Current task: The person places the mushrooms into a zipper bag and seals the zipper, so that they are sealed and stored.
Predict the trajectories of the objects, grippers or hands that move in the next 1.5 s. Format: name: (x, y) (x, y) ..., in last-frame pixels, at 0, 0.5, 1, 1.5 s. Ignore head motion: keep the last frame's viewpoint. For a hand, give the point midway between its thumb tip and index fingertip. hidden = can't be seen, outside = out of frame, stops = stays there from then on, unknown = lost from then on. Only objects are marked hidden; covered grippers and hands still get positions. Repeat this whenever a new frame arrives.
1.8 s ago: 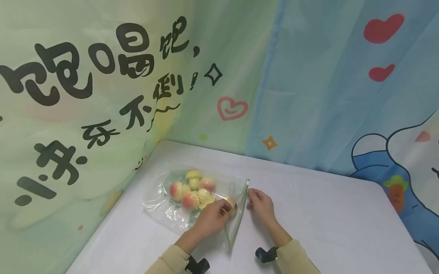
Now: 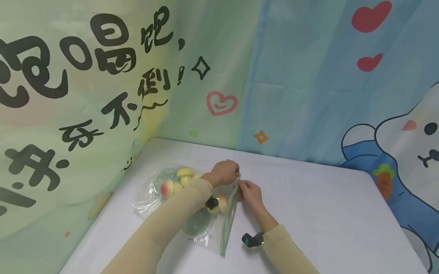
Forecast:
clear zipper bag with green seal: (190, 207) (188, 205) (188, 201) (190, 197)
left hand: (242, 173) (238, 166) (239, 162) (241, 160)
right hand: (243, 181) (237, 194) (234, 214) (232, 232)

